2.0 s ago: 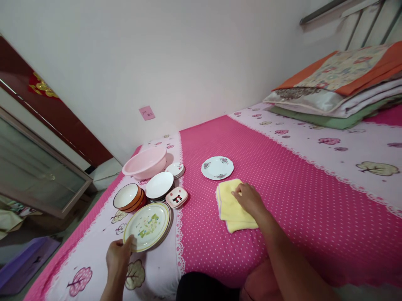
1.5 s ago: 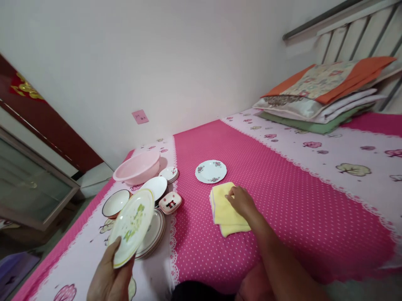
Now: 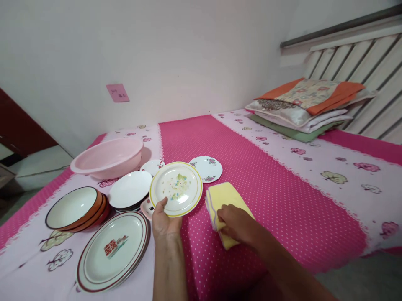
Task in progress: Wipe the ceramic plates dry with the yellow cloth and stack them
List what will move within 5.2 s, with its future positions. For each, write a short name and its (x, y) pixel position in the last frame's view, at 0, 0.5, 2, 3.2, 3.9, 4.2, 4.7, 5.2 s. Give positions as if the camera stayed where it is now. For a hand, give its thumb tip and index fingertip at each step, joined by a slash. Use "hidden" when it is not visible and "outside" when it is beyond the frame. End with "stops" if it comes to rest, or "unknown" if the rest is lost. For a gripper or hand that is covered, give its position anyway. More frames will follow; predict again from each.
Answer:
yellow-rimmed plate with green floral pattern: (176, 189) (177, 190) (192, 191) (203, 189) (196, 189) (188, 187) (211, 193) (193, 186)
yellow cloth: (227, 212) (232, 212) (238, 199) (203, 195) (217, 187) (197, 197) (220, 177) (213, 187)
left hand: (171, 197)/(161, 187) (172, 197)/(164, 187) (171, 191)/(178, 182) (176, 192)/(188, 184) (172, 190)/(187, 179) (167, 195)/(183, 185) (188, 187)/(200, 177) (173, 190)/(183, 178)
right hand: (226, 227)/(223, 223) (248, 252)/(224, 227) (233, 183)/(234, 186) (194, 208)/(181, 205) (213, 189)/(205, 181) (185, 212)/(176, 212) (208, 187)/(198, 178) (215, 183)/(212, 169)

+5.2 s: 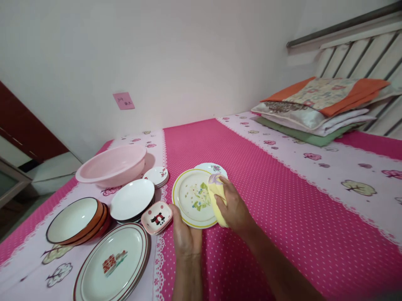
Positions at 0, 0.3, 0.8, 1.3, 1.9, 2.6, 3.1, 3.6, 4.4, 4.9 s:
yellow-rimmed plate with green floral pattern: (197, 198) (217, 209) (224, 222) (216, 205) (194, 206) (224, 224) (218, 226) (193, 200) (212, 221) (194, 200)
yellow cloth: (218, 198) (234, 190) (215, 187) (197, 199) (245, 189) (224, 201) (239, 213) (216, 204) (234, 209) (216, 202)
left hand: (174, 202)/(186, 188) (191, 197)/(206, 188) (203, 201)/(209, 193) (183, 206)/(187, 193) (170, 200)/(179, 190) (211, 205)/(218, 200) (203, 208)/(211, 205) (172, 201)/(177, 189) (198, 205)/(196, 200) (176, 202)/(170, 195)
right hand: (220, 195)/(217, 179) (234, 182)/(228, 174) (207, 206)/(196, 191) (195, 227)/(183, 224) (245, 183)/(242, 184) (219, 204)/(219, 175) (223, 210)/(220, 195) (211, 194)/(207, 189) (224, 202)/(217, 196) (212, 195)/(207, 191)

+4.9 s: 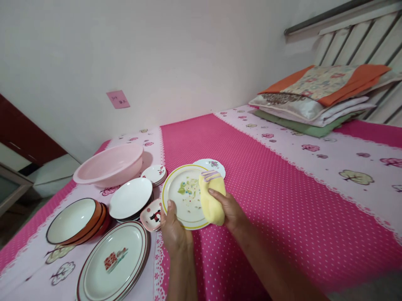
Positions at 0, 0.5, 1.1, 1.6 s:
yellow-rimmed plate with green floral pattern: (190, 196) (208, 218) (185, 201) (199, 194)
yellow cloth: (212, 197) (228, 202) (210, 199) (223, 193)
left hand: (172, 199)/(167, 193) (186, 200)/(185, 197) (162, 199)/(163, 196) (177, 195)/(177, 201)
right hand: (208, 191)/(204, 187) (219, 198)/(213, 194) (205, 194)/(201, 190) (216, 189)/(213, 186)

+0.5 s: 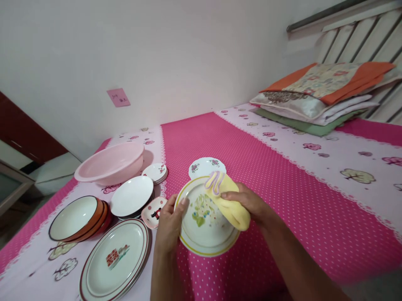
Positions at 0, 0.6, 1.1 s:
yellow-rimmed plate with green floral pattern: (209, 216) (186, 199) (199, 192)
yellow cloth: (228, 200) (210, 197) (223, 191)
left hand: (187, 198)/(186, 195) (163, 197)/(163, 194) (177, 193)/(178, 199)
right hand: (220, 196)/(214, 192) (205, 192)/(202, 188) (217, 187)/(213, 185)

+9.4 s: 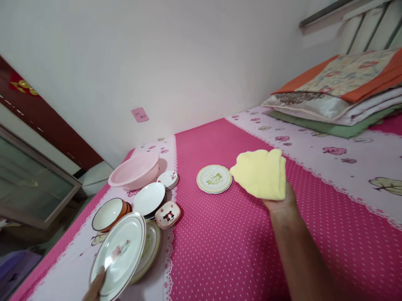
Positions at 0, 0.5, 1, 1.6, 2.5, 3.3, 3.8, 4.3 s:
red-rimmed plate with red motif: (159, 222) (187, 190) (203, 205) (212, 202) (217, 205) (206, 205) (214, 214) (219, 229)
yellow cloth: (260, 170) (261, 166) (200, 188) (192, 192) (199, 189) (192, 202) (231, 181) (226, 209)

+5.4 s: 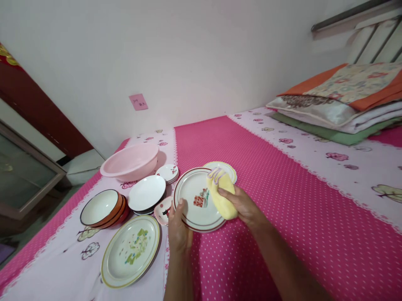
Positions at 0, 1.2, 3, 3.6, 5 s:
red-rimmed plate with red motif: (201, 199) (202, 179) (218, 198) (200, 194) (189, 192)
yellow cloth: (222, 193) (223, 183) (211, 193) (211, 192) (212, 195)
left hand: (185, 197)/(181, 191) (176, 196)/(182, 194) (208, 207)/(207, 189) (192, 208)/(188, 188) (171, 203)/(173, 189)
right hand: (217, 189)/(214, 184) (218, 187)/(218, 181) (213, 196)/(201, 186) (209, 207)/(210, 184) (209, 193)/(210, 184)

